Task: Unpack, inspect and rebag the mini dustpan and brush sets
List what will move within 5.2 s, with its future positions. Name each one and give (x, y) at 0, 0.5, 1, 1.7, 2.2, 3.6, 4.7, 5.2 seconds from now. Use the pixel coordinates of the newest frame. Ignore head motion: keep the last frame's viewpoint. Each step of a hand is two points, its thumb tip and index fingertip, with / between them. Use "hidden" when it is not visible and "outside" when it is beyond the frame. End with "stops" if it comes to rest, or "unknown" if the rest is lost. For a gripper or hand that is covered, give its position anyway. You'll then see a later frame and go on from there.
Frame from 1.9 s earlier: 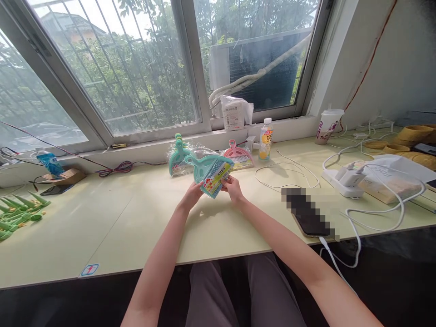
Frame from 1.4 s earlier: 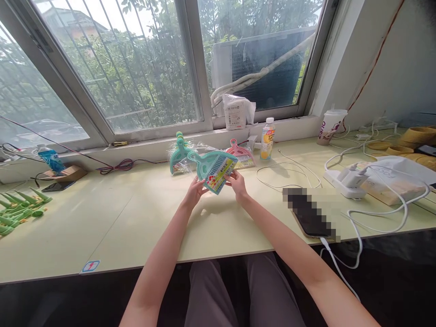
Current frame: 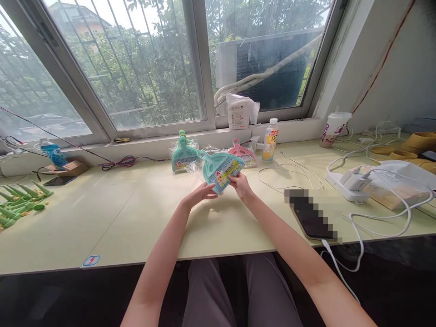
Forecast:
bagged teal dustpan and brush set: (221, 169) (213, 178) (216, 179) (214, 180) (213, 180) (229, 164) (221, 170) (216, 169)
left hand: (215, 183)/(220, 184) (211, 180)/(209, 173) (215, 180)/(215, 172) (211, 188)/(220, 179) (214, 184)/(217, 173) (227, 182)/(230, 179) (219, 179)/(219, 176) (213, 181)/(214, 178)
right hand: (226, 176)/(229, 172) (219, 183)/(220, 179) (219, 182)/(221, 178) (220, 183)/(220, 178) (216, 183)/(218, 179) (233, 170)/(235, 170) (227, 175)/(230, 173) (228, 174)/(226, 176)

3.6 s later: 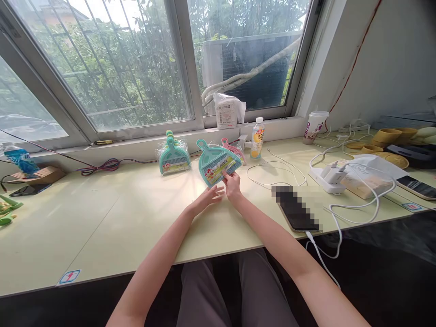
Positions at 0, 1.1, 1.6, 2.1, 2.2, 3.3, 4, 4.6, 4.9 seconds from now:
bagged teal dustpan and brush set: (217, 164) (210, 171) (205, 170) (200, 175) (202, 178) (211, 168) (230, 159) stops
left hand: (216, 183)/(220, 179) (207, 179)/(208, 176) (202, 182)/(204, 179) (192, 184)/(195, 178) (195, 186)/(200, 182) (200, 179)/(202, 179) (193, 181)/(185, 176) (194, 184)/(196, 180) (194, 185)/(198, 182)
right hand: (222, 170)/(224, 170) (216, 175)/(219, 173) (217, 174)/(215, 177) (218, 175)/(216, 177) (217, 176)/(215, 177) (222, 175)/(228, 169) (240, 161)/(245, 155) (238, 160)/(241, 153) (224, 166)/(224, 171)

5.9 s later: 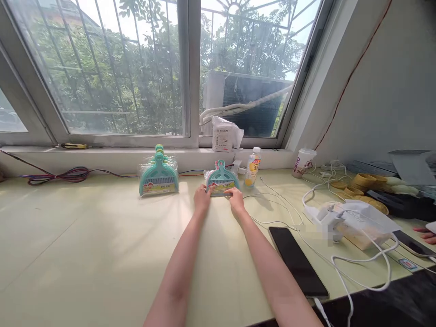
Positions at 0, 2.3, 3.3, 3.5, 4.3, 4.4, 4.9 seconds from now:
bagged teal dustpan and brush set: (222, 181) (207, 169) stops
teal mini dustpan: (159, 177) (159, 177) (159, 178) (160, 180) (165, 191) (165, 197) (188, 193)
teal mini brush: hidden hidden (159, 178) (160, 179) (165, 189) (165, 195) (188, 192)
colorful label card: hidden hidden (160, 190) (161, 192) (166, 200) (167, 206) (194, 205)
clear plastic bag: hidden hidden (159, 175) (160, 177) (164, 187) (165, 193) (187, 191)
left hand: (209, 190)/(208, 188) (200, 169)/(193, 165) (144, 191)/(137, 189) unknown
right hand: (232, 198)/(224, 193) (217, 175)/(222, 165) (203, 199)/(208, 187) (203, 197)/(203, 188) (209, 190)/(208, 182) (210, 192)/(209, 183) (211, 209)/(208, 202)

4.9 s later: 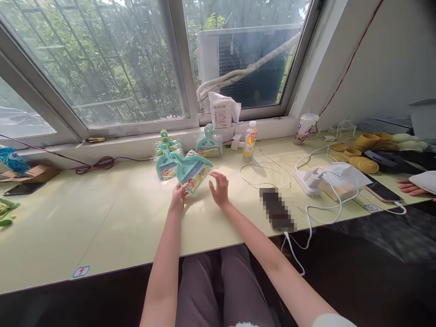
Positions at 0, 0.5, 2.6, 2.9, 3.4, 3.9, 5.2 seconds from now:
teal mini dustpan: (193, 171) (194, 172) (190, 180) (201, 172) (202, 174) hidden (208, 186)
teal mini brush: (192, 170) (194, 171) (191, 178) (201, 170) (202, 172) hidden hidden
colorful label card: (198, 179) (202, 178) (201, 181) (208, 174) (208, 176) (246, 174) (253, 173)
clear plastic bag: (191, 169) (193, 170) (175, 169) (152, 188) stops
left hand: (188, 185)/(187, 181) (193, 186)/(187, 179) (155, 175)/(154, 179) (149, 180)/(129, 183) (191, 174)/(194, 175) unknown
right hand: (211, 181)/(208, 176) (200, 190)/(201, 194) (202, 184)/(203, 177) (207, 177)/(211, 172) (208, 177)/(210, 175) (240, 167)/(232, 170) unknown

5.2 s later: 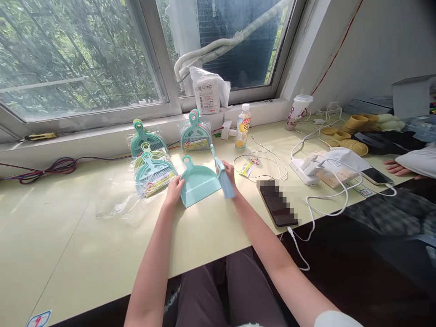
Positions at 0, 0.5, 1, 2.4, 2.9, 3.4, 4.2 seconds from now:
teal mini dustpan: (199, 183) (187, 185) (189, 185) (204, 200) (203, 200) (205, 192) (195, 179)
teal mini brush: hidden (223, 183) (227, 183) (204, 195) (203, 196) (205, 188) (193, 176)
colorful label card: (249, 167) (249, 167) (249, 167) (249, 167) (249, 167) (249, 167) (210, 157)
left hand: (187, 179)/(190, 178) (171, 181)/(175, 179) (172, 181)/(172, 185) (198, 183)/(202, 180) (200, 184)/(200, 186) (198, 182)/(200, 183) (184, 176)/(185, 174)

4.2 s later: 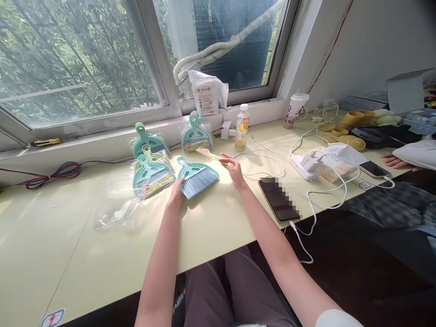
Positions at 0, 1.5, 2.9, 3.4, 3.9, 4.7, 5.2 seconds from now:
colorful label card: (212, 155) (200, 183) (199, 179) (202, 179) (201, 183) (200, 178) (203, 175)
clear plastic bag: (119, 213) (119, 213) (148, 176) (155, 174) (155, 172) (174, 161) (191, 164)
left hand: (186, 175)/(187, 174) (192, 181)/(192, 175) (160, 190)/(164, 185) (170, 186)/(173, 178) (161, 189)/(162, 173) (167, 174)/(158, 170) (189, 176)/(191, 170)
right hand: (224, 163)/(220, 163) (217, 178)/(210, 182) (203, 177)/(206, 174) (205, 179)/(207, 174) (204, 181)/(205, 176) (203, 176)/(205, 172) (205, 175)/(206, 172)

